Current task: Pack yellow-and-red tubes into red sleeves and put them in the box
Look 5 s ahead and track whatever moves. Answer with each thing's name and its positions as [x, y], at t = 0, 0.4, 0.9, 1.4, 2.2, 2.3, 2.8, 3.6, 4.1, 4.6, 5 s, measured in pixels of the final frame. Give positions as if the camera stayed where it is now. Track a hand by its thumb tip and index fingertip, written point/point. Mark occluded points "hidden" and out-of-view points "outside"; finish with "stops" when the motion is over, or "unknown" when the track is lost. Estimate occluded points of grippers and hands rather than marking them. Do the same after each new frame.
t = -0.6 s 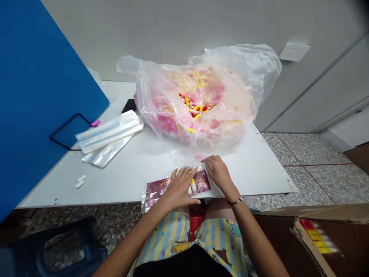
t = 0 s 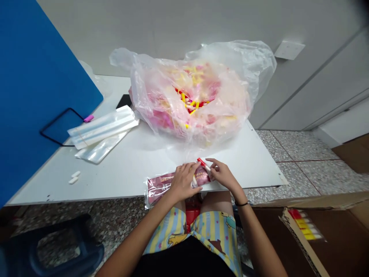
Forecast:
dark red sleeve: [176, 185] [176, 184] [177, 183] [178, 183] [178, 183] [180, 181] [184, 189] [183, 186] [189, 180] [188, 183] [187, 183]
bunch of yellow-and-white tubes: [194, 181] [194, 180] [195, 179] [196, 178] [196, 177] [195, 178] [199, 182] [200, 185] [210, 180] [196, 170] [196, 173]
red-and-white tube: [204, 164] [206, 162] [206, 173] [203, 173] [201, 173] [203, 170] [205, 176] [206, 179] [206, 173] [205, 168] hidden
left hand: [201, 187]/[201, 164] [201, 187]/[201, 165] [201, 186]/[202, 164] [202, 187]/[202, 164] [197, 170]/[202, 164] [197, 166]/[203, 162] [204, 163]/[205, 167] [204, 163]/[206, 166] [215, 186]/[215, 164] [216, 182]/[215, 163] [220, 186]/[214, 166]
right hand: [212, 170]/[206, 160] [206, 163]/[204, 154] [209, 166]/[205, 165] [206, 167]/[203, 161] [206, 167]/[206, 163] [208, 166]/[208, 163] [208, 171]/[208, 164] [210, 179]/[209, 169] [219, 175]/[219, 168] [217, 177]/[216, 169] [227, 179]/[224, 174]

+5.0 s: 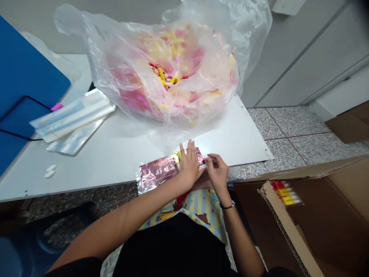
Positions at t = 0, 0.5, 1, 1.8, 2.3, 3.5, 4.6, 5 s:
dark red sleeve: [170, 168] [165, 162] [162, 158] [155, 168] [158, 161] [184, 172] [190, 177] [193, 177]
bunch of yellow-and-white tubes: [179, 158] [172, 155] [172, 155] [173, 155] [173, 155] [185, 167] [191, 170] [195, 168]
red-and-white tube: hidden hidden hidden [175, 152] [176, 152] [194, 160] [197, 161] [201, 161]
left hand: [203, 168]/[197, 148] [202, 174]/[198, 144] [201, 176]/[200, 146] [183, 175]/[182, 147] [182, 166]/[176, 139] [187, 166]/[183, 153] [188, 163]/[189, 164] [192, 164]/[193, 165]
right hand: [209, 160]/[207, 156] [213, 163]/[209, 160] [210, 166]/[207, 162] [200, 148]/[197, 144] [168, 87]/[170, 89] [197, 160]/[195, 163] [195, 169]/[194, 161] [203, 169]/[201, 168]

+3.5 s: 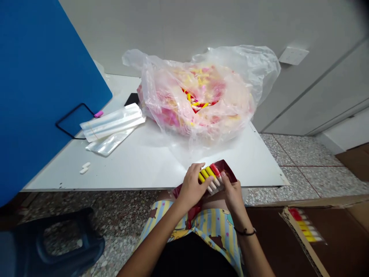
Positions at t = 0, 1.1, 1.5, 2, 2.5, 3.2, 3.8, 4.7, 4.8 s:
dark red sleeve: [206, 183] [213, 189] [215, 190] [214, 195] [213, 201] [215, 200] [218, 198] stops
bunch of yellow-and-white tubes: [208, 178] [213, 183] [217, 181] [213, 187] [213, 193] [216, 196] stops
red-and-white tube: [217, 173] [220, 174] [222, 175] [220, 178] [221, 185] [222, 189] stops
left hand: [212, 177]/[208, 165] [212, 175]/[212, 176] [215, 176]/[215, 178] [215, 179]/[216, 180] [215, 184]/[217, 183] [218, 179]/[216, 187] [219, 179]/[219, 183] [218, 181]/[215, 186] [218, 181]/[216, 186]
right hand: [220, 173]/[215, 176] [217, 182]/[214, 175] [224, 184]/[221, 183] [225, 183]/[223, 184] [219, 192]/[214, 185] [227, 189]/[222, 191] [228, 187]/[227, 200] [223, 186]/[224, 199] [224, 185]/[224, 198]

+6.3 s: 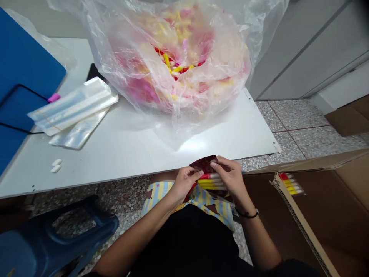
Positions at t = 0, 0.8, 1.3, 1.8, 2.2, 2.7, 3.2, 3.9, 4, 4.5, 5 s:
dark red sleeve: [209, 178] [203, 170] [203, 167] [204, 145] [202, 144] [198, 148] [199, 145] stops
bunch of yellow-and-white tubes: [210, 184] [201, 181] [202, 181] [199, 153] [198, 152] [197, 155] [201, 153] stops
red-and-white tube: [209, 176] [203, 169] [204, 169] [205, 141] [203, 141] [200, 145] [200, 141] [197, 140] [197, 141] [197, 140] [194, 141]
left hand: [206, 171]/[206, 172] [198, 158]/[196, 165] [197, 157]/[192, 170] [197, 169]/[191, 146] [200, 168]/[193, 146] [199, 160]/[189, 155] [199, 167]/[194, 154] [189, 158]/[191, 153] [193, 159]/[193, 153] [198, 160]/[195, 153] [203, 167]/[200, 156]
right hand: [212, 164]/[208, 167] [209, 157]/[204, 162] [210, 153]/[205, 159] [214, 132]/[209, 134] [211, 134]/[208, 134] [216, 136]/[220, 128] [209, 165]/[208, 152] [213, 164]/[210, 160] [216, 164]/[212, 158] [217, 164]/[216, 160] [208, 164]/[220, 151]

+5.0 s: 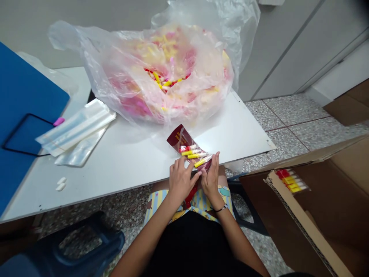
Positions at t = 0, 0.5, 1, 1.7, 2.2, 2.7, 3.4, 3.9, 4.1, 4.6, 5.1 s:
dark red sleeve: [190, 150] [190, 151] [189, 151] [191, 152] [191, 154] [190, 155] stops
bunch of yellow-and-white tubes: [196, 157] [196, 157] [195, 158] [200, 157] [201, 157] [202, 158] [202, 159] [202, 159] [202, 158] [197, 157] [204, 157]
red-and-white tube: [189, 148] [187, 148] [187, 150] [188, 152] [188, 154] [188, 154] [187, 156] [189, 157] [189, 157] [190, 157] [192, 157]
left hand: [199, 172]/[195, 162] [192, 170]/[196, 165] [190, 174]/[193, 167] [198, 175]/[204, 167] [198, 174]/[206, 165] [201, 174]/[208, 168] [178, 161]/[181, 160] [181, 164]/[182, 164] [183, 164]/[186, 164] [187, 165]/[184, 167] [182, 166]/[186, 164]
right hand: [203, 169]/[213, 155] [210, 171]/[210, 175] [208, 170]/[206, 175] [220, 166]/[218, 171] [215, 166]/[210, 172] [216, 163]/[212, 170] [216, 164]/[212, 170] [216, 164]/[211, 171] [213, 163]/[210, 171] [196, 163]/[199, 156] [219, 159]/[218, 154]

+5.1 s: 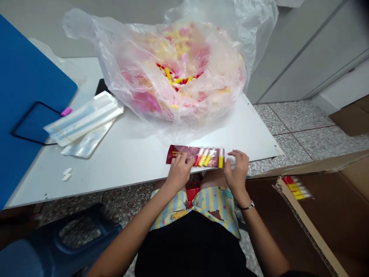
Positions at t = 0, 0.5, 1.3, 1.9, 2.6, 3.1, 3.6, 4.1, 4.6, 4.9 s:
dark red sleeve: [195, 156] [198, 159] [200, 158] [201, 158] [200, 157] [200, 158] [201, 158] [205, 159] [208, 161] [205, 163]
bunch of yellow-and-white tubes: [210, 158] [215, 161] [214, 160] [218, 158] [218, 155] [218, 153] [211, 143] [207, 140] stops
red-and-white tube: [199, 157] [205, 159] [207, 158] [208, 158] [207, 157] [207, 155] [207, 152] stops
left hand: [188, 165]/[192, 163] [195, 174]/[199, 164] [199, 174]/[203, 171] [197, 175]/[203, 168] [201, 173]/[206, 165] [203, 173]/[209, 166] [214, 183]/[216, 170] [207, 182]/[207, 164] [200, 162]/[205, 157] [190, 177]/[203, 166]
right hand: [226, 160]/[226, 156] [227, 164]/[227, 160] [214, 171]/[212, 164] [232, 164]/[233, 161] [232, 158]/[229, 158] [234, 153]/[234, 149] [219, 150]/[218, 144] [212, 164]/[210, 155] [216, 160]/[211, 153] [227, 174]/[219, 159]

